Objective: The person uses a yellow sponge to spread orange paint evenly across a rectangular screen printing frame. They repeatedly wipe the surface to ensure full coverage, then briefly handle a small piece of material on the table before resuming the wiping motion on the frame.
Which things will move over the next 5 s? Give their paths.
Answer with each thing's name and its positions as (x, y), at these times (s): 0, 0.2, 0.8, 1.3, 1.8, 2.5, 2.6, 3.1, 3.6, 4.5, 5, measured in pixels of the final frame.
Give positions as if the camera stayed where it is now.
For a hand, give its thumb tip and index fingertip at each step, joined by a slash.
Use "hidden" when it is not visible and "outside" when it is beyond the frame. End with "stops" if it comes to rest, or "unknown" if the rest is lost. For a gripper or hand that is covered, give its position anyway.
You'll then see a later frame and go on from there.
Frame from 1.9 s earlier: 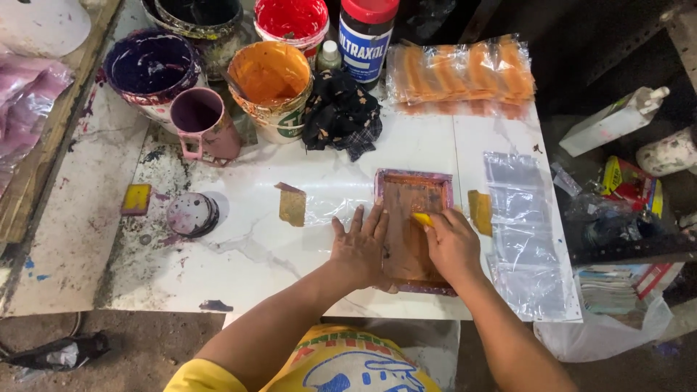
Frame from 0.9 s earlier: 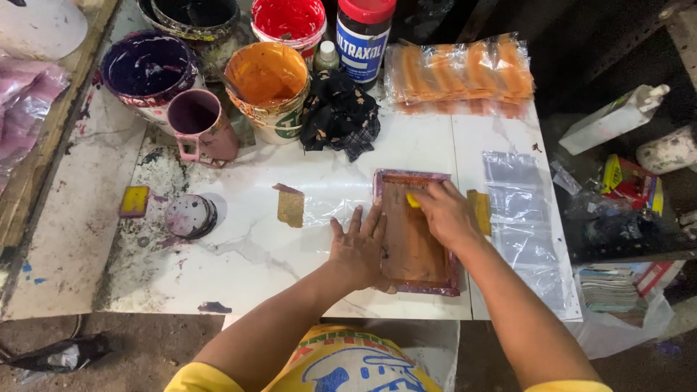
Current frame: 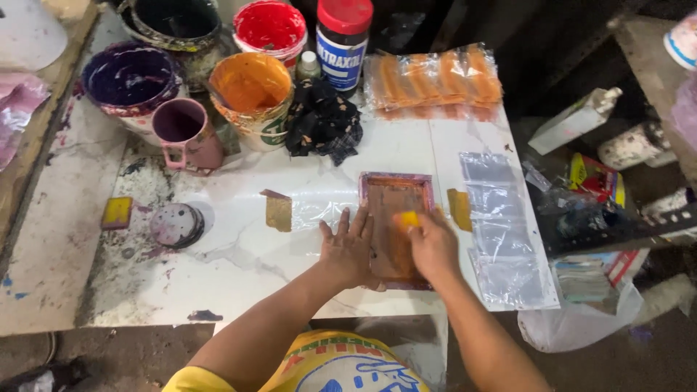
yellow sponge squeegee: (407, 220) (396, 202) (394, 187) (393, 232) (400, 252) (398, 194) (397, 195) (398, 203) (408, 265) (397, 190) (381, 182)
right hand: (408, 233)/(413, 218) (403, 209)/(400, 209) (403, 188)/(398, 188) (401, 232)/(390, 235) (400, 259)/(399, 258) (405, 197)/(401, 198) (406, 196)/(398, 201) (405, 204)/(397, 201) (425, 281)/(412, 260) (405, 196)/(402, 194) (391, 183)/(383, 183)

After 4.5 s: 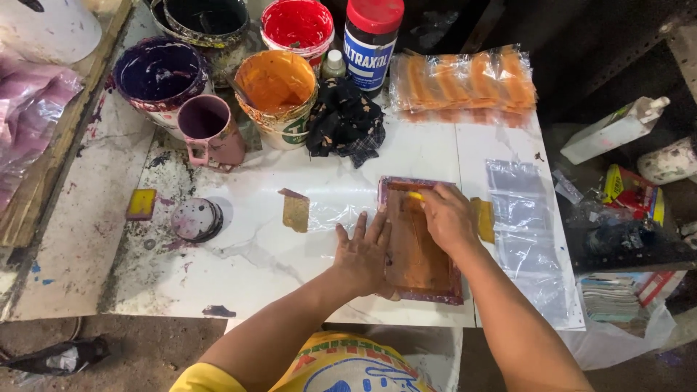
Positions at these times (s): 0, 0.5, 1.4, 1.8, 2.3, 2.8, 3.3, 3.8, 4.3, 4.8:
yellow sponge squeegee: (416, 196) (400, 186) (424, 247) (420, 217) (412, 192) (417, 273) (421, 233) (412, 201) (419, 192) (426, 253)
right hand: (424, 202)/(421, 200) (410, 188)/(402, 188) (429, 254)/(427, 251) (423, 223)/(423, 220) (420, 192)/(415, 191) (427, 281)/(424, 280) (416, 243)/(417, 241) (419, 205)/(419, 205) (426, 194)/(425, 196) (432, 260)/(433, 263)

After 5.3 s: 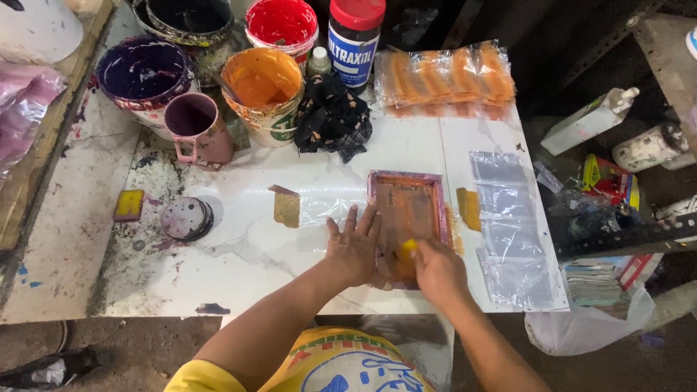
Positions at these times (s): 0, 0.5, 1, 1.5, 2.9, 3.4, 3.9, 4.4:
yellow sponge squeegee: (407, 249) (410, 212) (402, 179) (392, 231) (407, 184) (409, 238) (411, 259) (408, 197)
right hand: (412, 254)/(411, 250) (416, 218)/(415, 215) (410, 182)/(408, 182) (399, 230)/(396, 234) (413, 185)/(410, 186) (418, 242)/(411, 241) (414, 262)/(414, 255) (413, 204)/(412, 202)

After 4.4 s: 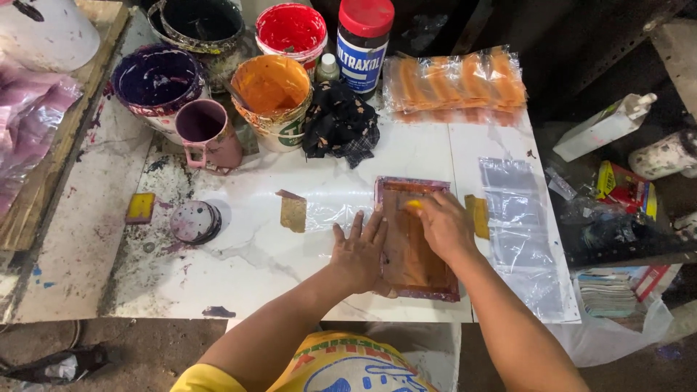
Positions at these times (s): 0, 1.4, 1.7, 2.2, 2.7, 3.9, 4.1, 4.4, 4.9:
yellow sponge squeegee: (415, 204) (422, 276) (422, 231) (413, 206) (407, 191) (429, 205) (413, 206) (412, 199) (418, 198)
right hand: (420, 211)/(419, 208) (437, 290)/(428, 281) (420, 243)/(422, 235) (421, 211)/(418, 208) (416, 192)/(410, 193) (435, 207)/(433, 204) (417, 209)/(416, 207) (418, 204)/(415, 202) (425, 200)/(419, 200)

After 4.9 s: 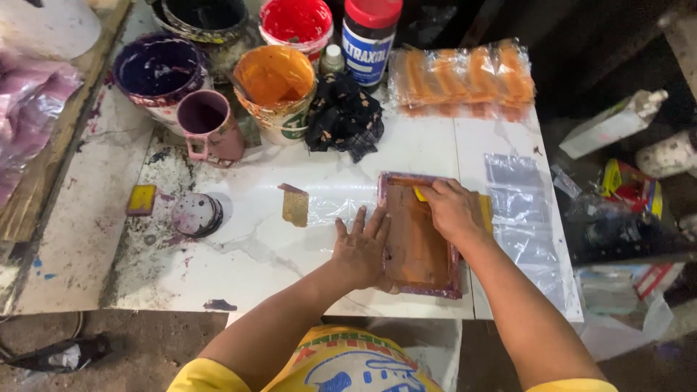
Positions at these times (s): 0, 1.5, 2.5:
yellow sponge squeegee: (420, 194) (402, 193) (414, 191)
right hand: (428, 195)/(421, 195) (411, 194)/(408, 198) (424, 197)/(421, 189)

